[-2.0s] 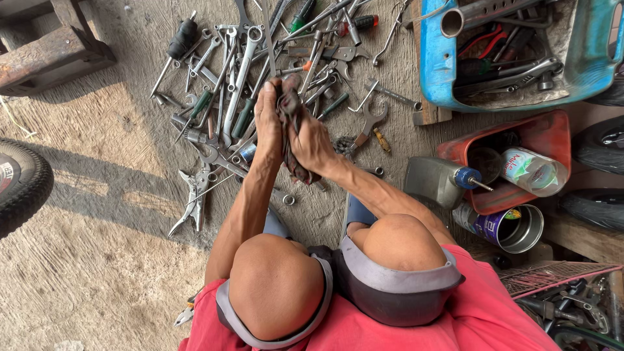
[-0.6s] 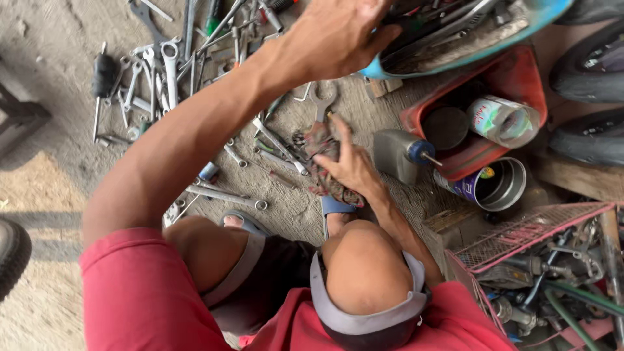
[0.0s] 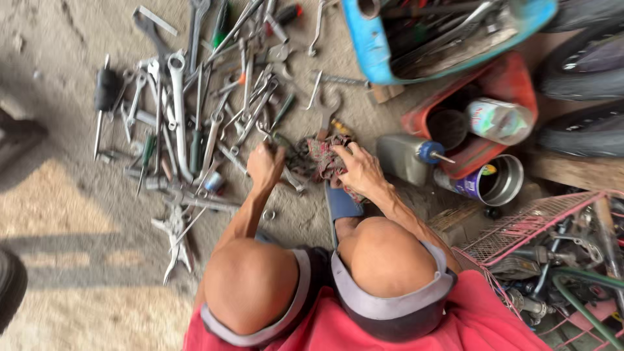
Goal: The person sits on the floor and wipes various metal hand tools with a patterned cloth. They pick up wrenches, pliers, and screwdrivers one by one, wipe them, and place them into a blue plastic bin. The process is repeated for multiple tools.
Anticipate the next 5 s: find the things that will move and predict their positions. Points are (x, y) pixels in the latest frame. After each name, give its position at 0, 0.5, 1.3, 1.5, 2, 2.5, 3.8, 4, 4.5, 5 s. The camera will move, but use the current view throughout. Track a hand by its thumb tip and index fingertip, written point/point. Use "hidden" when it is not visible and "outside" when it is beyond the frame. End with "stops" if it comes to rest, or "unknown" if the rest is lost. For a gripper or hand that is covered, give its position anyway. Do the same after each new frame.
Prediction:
red and brown patterned cloth: (327, 158) (230, 144) (216, 119) (208, 137) (271, 144) (294, 163) (205, 112) (189, 148) (248, 189) (296, 119)
silver ring wrench: (283, 169) (254, 169) (227, 166) (229, 112) (239, 105) hidden (435, 21) stops
L-shaped socket wrench: hidden hidden hidden hidden hidden hidden (235, 176) (213, 175) (211, 167) (227, 122)
left hand: (282, 147)/(271, 150) (268, 175)/(274, 171) (233, 175)/(237, 177) (256, 187)/(241, 171) (226, 77)/(242, 81) unknown
right hand: (335, 176)/(334, 145) (249, 140)/(249, 105) (228, 135)/(229, 107) (243, 150)/(245, 129) (270, 174)/(277, 138) (314, 175)/(324, 145) (204, 142)/(206, 123) (206, 167)/(203, 134) (246, 207)/(236, 165) (304, 136)/(294, 125)

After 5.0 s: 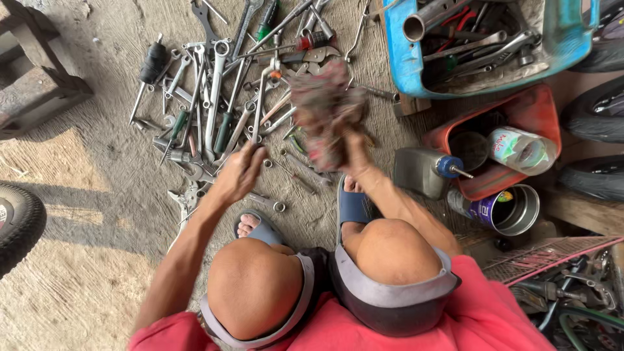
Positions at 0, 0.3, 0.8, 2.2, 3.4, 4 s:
red and brown patterned cloth: (327, 109) (293, 84) (330, 155) (267, 129) (268, 122) (303, 119)
L-shaped socket wrench: (260, 105) (294, 140) (489, 64) stops
dark steel combination wrench: hidden hidden hidden (269, 147) (253, 121) (242, 90)
left hand: (266, 157)/(264, 163) (288, 166)/(288, 175) (423, 56)/(412, 41) (251, 159)/(251, 143) (259, 143)/(256, 128) (238, 107)/(249, 105)
right hand: (332, 124)/(323, 116) (312, 106)/(312, 110) (338, 155)/(344, 137) (270, 148)/(271, 133) (265, 126)/(269, 117) (300, 141)/(304, 122)

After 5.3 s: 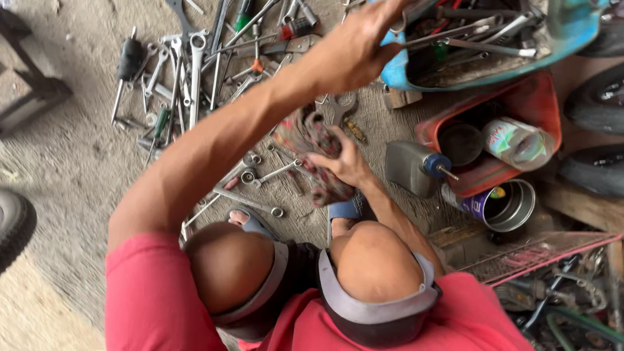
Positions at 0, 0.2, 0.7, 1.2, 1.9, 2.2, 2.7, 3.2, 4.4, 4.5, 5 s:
red and brown patterned cloth: (312, 148) (324, 146) (316, 154) (327, 137) (235, 97) (234, 101) (241, 77) (200, 127) (239, 186) (239, 174) (210, 142)
dark steel combination wrench: (400, 23) (494, 21) stops
bunch of silver wrenches: (272, 93) (272, 93) (272, 84) (271, 111) (241, 140) (223, 152) (222, 150) (255, 95) (242, 150) (244, 151) (246, 171)
left hand: (389, 44)/(390, 18) (299, 50)/(300, 40) (263, 109)/(257, 105) (270, 134)/(268, 137) (249, 174)/(255, 179) (225, 183)/(234, 183) (214, 187)/(222, 178) (253, 170)/(240, 137) (211, 141)/(216, 122) (211, 147)/(216, 128) (250, 174)/(255, 182)
right hand: (313, 155)/(321, 134) (335, 169)/(348, 141) (323, 173)/(340, 144) (336, 146)/(327, 131) (243, 109)/(265, 69) (229, 152)/(237, 106) (301, 41)/(290, 39) (236, 111)/(243, 114) (233, 156)/(245, 153) (236, 144)/(240, 134) (222, 171)/(220, 151)

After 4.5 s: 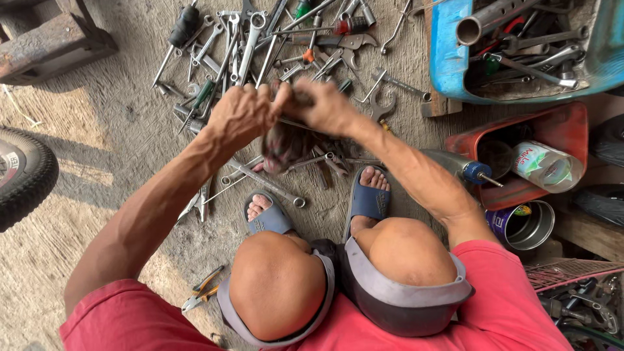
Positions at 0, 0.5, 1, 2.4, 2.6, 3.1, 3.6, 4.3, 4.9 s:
red and brown patterned cloth: (288, 138) (273, 98) (339, 79) (375, 159) (367, 168) (369, 105) (343, 101) (324, 127) (331, 85)
bunch of silver wrenches: (291, 121) (286, 143) (297, 98) (517, 73) stops
dark green handled screwdriver: (342, 89) (342, 89) (342, 89) (342, 89) (351, 86) (340, 128) (285, 84) (301, 129) (311, 136)
left hand: (268, 107)/(275, 89) (297, 141)/(299, 150) (305, 126)/(316, 138) (342, 88)/(338, 84) (342, 95)/(343, 86) (345, 140)/(355, 116) (295, 124)/(295, 114) (289, 130)/(307, 100) (320, 142)/(319, 129)
right hand: (294, 107)/(294, 101) (280, 128)/(279, 111) (360, 63)/(339, 52) (375, 189)/(388, 141) (372, 182)/(379, 149) (359, 105)/(362, 93) (353, 88)/(348, 81) (311, 136)/(316, 113) (314, 100)/(316, 90)

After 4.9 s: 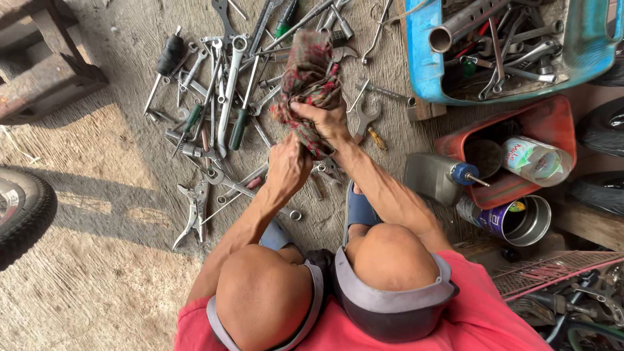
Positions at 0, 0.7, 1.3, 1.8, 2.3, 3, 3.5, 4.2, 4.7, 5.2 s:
red and brown patterned cloth: (310, 88) (321, 61) (350, 167) (356, 166) (354, 97) (363, 119) (311, 103) (305, 93) (303, 96) (312, 141)
dark green handled screwdriver: (297, 139) (307, 130) (395, 14) hidden hidden hidden hidden hidden hidden hidden
small metal pliers: (309, 79) (309, 79) (309, 79) (309, 79) (304, 96) (303, 103) (295, 136) (286, 121) (301, 105) (304, 81)
left hand: (305, 144)/(303, 131) (302, 143)/(301, 156) (399, 24)/(391, 17) (311, 77)/(299, 72) (299, 103)/(296, 103) (297, 104)/(295, 110) (312, 139)/(315, 138) (287, 120)/(293, 133) (327, 141)/(320, 121) (297, 84)/(295, 86)
right hand: (295, 104)/(296, 93) (326, 85)/(323, 79) (351, 182)/(362, 148) (357, 182)/(373, 144) (363, 111)/(368, 100) (369, 123)/(375, 115) (305, 112)/(311, 78) (311, 75)/(316, 61) (320, 84)/(306, 79) (304, 97)/(307, 94)

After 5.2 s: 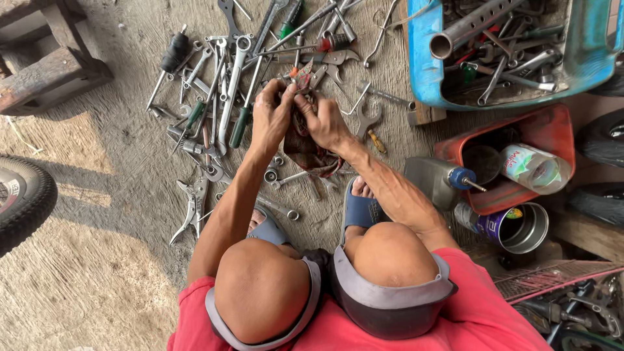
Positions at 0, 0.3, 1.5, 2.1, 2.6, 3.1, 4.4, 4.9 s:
red and brown patterned cloth: (307, 141) (307, 125) (355, 128) (371, 157) (358, 115) (332, 99) (331, 99) (330, 155)
small metal pliers: (300, 80) (288, 64) hidden hidden hidden hidden hidden hidden
small silver wrench: hidden hidden hidden (342, 91) (328, 116) (305, 113) (306, 131) (476, 14)
left hand: (292, 84)/(290, 86) (277, 67)/(282, 69) (405, 2)/(402, 9) (349, 91)/(346, 91) (345, 130)/(346, 131) (320, 126)/(316, 123) (313, 141)/(317, 136) (459, 46)/(466, 32)
right hand: (299, 97)/(303, 94) (300, 111)/(306, 73) (348, 132)/(368, 104) (372, 151)/(382, 135) (359, 117)/(360, 104) (349, 92)/(346, 84) (333, 90)/(338, 77) (326, 149)/(327, 132)

